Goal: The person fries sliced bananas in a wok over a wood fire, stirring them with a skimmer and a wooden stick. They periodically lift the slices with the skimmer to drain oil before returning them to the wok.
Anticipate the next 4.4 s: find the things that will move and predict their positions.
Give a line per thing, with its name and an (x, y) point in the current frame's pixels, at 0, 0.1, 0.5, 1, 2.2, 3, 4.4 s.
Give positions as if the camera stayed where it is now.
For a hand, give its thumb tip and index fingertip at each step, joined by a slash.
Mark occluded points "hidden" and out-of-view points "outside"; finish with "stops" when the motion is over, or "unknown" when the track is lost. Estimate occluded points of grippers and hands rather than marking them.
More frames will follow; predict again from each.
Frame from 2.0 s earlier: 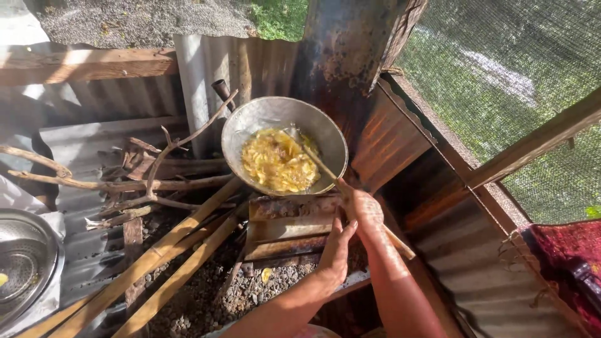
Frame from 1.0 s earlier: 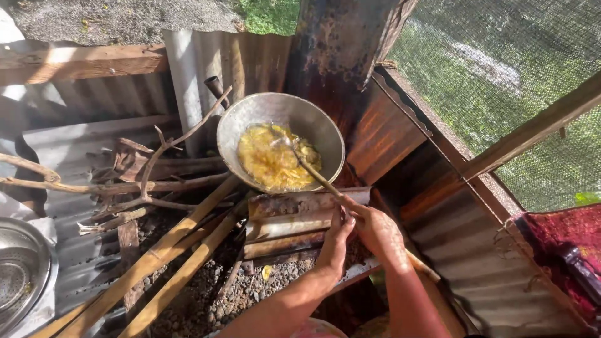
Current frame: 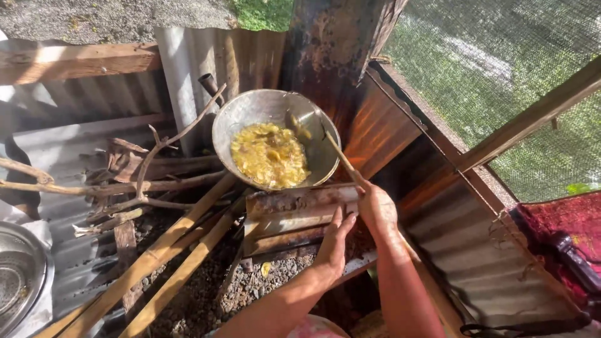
wire skimmer with long wooden handle: (346, 163) (341, 165) (334, 161) (332, 178) (336, 179) (338, 157) (327, 180)
left hand: (354, 218)/(337, 208) (354, 217)/(337, 207) (352, 218)/(338, 201) (351, 214)/(345, 199) (351, 224)/(343, 210) (344, 220)/(334, 206) (348, 220)/(341, 208)
right hand: (361, 191)/(358, 173) (356, 190)/(349, 175) (342, 183)/(338, 161) (355, 210)/(351, 191) (361, 218)/(354, 193) (356, 190)/(352, 171) (351, 221)/(346, 197)

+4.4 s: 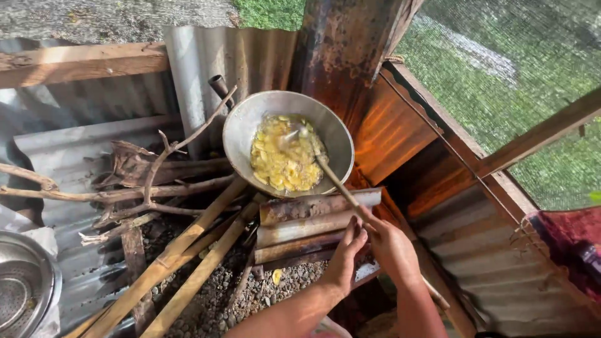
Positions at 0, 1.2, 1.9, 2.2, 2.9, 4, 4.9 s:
wire skimmer with long wooden handle: (341, 188) (339, 175) (355, 169) (346, 176) (345, 201) (359, 187) (339, 191)
right hand: (366, 231)/(361, 206) (355, 203)/(350, 184) (370, 198)/(365, 180) (367, 210)/(363, 188) (368, 234)/(361, 213) (377, 220)/(371, 200) (364, 234)/(355, 210)

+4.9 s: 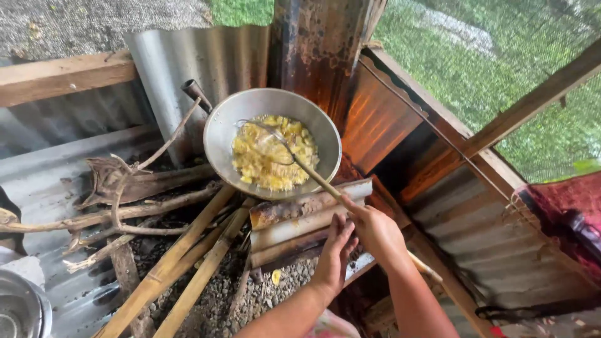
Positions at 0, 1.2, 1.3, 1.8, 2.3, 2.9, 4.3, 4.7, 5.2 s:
wire skimmer with long wooden handle: (326, 185) (339, 163) (348, 162) (333, 169) (327, 183) (333, 204) (350, 194) (338, 187) (331, 184)
left hand: (347, 227)/(338, 215) (347, 232)/(338, 216) (346, 231)/(340, 213) (343, 228)/(334, 213) (346, 233)/(339, 218) (354, 238)/(348, 221) (382, 224)/(376, 198) (374, 225)/(361, 207) (361, 224)/(345, 208)
right hand: (356, 225)/(345, 202) (357, 186)/(350, 167) (365, 189)/(358, 169) (346, 187)/(340, 171) (356, 226)/(346, 197) (360, 247)/(358, 222) (392, 218)/(376, 196) (377, 215)/(363, 196) (366, 215)/(353, 194)

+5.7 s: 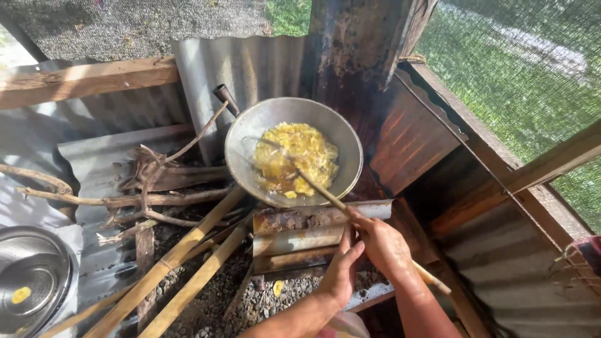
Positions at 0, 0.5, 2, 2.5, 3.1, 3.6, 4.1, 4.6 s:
wire skimmer with long wooden handle: (332, 199) (364, 175) (356, 180) (361, 198) (369, 203) (380, 180) (360, 176) (346, 197)
left hand: (362, 244)/(353, 215) (365, 245)/(347, 219) (359, 245)/(349, 223) (361, 247)/(350, 225) (370, 253)/(362, 230) (368, 252)/(360, 230) (365, 206)/(349, 195) (372, 217)/(385, 217)
right hand: (361, 229)/(350, 214) (387, 213)/(381, 188) (377, 206)/(370, 189) (392, 240)/(386, 215) (409, 236)/(390, 212) (404, 221)/(401, 201) (380, 207)/(373, 186) (376, 231)/(373, 226)

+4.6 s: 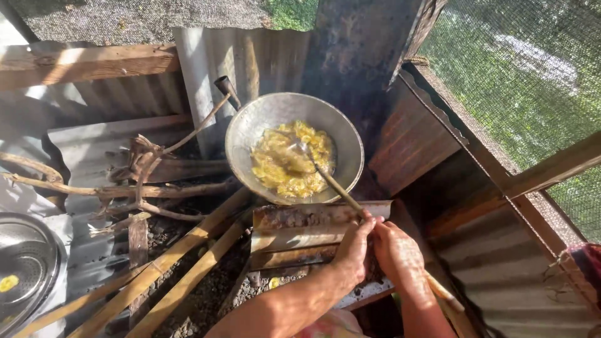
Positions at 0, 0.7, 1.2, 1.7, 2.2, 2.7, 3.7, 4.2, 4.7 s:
wire skimmer with long wooden handle: (346, 196) (346, 195) (351, 178) (365, 174) (371, 170) (369, 180) (349, 183) (362, 213) (373, 183)
left hand: (372, 217)/(383, 217) (372, 232)/(367, 220) (371, 218)/(352, 215) (371, 220)/(358, 209) (373, 221)/(352, 217) (374, 222)/(358, 213) (370, 226)/(360, 214) (374, 228)/(363, 223) (375, 231)/(365, 222)
right hand: (375, 231)/(372, 226) (383, 239)/(373, 215) (371, 206)/(367, 187) (388, 208)/(383, 184) (387, 202)/(383, 181) (389, 217)/(383, 193) (375, 215)/(368, 194) (405, 253)/(393, 237) (388, 212)/(382, 191)

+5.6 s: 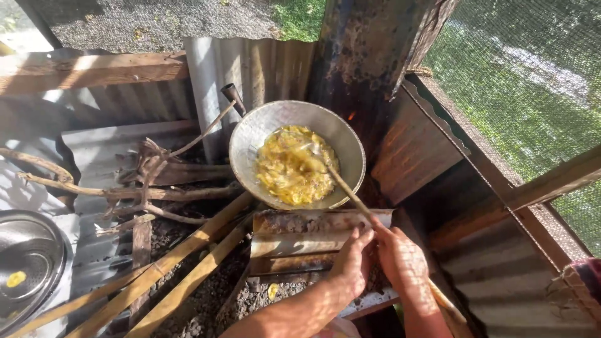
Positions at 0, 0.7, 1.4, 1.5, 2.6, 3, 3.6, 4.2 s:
wire skimmer with long wooden handle: (353, 197) (375, 184) (351, 187) (349, 196) (369, 176) (347, 192) (372, 197) (365, 180)
left hand: (371, 230)/(364, 225) (377, 235)/(363, 227) (367, 229)/(352, 229) (364, 227)/(360, 221) (370, 233)/(353, 234) (367, 232)/(365, 224) (371, 242)/(358, 236) (369, 239)/(354, 234)
right hand: (381, 241)/(374, 223) (391, 221)/(389, 200) (377, 225)/(371, 203) (380, 234)/(374, 215) (387, 207)/(384, 187) (378, 233)/(372, 211) (399, 237)/(395, 214) (377, 205)/(375, 192)

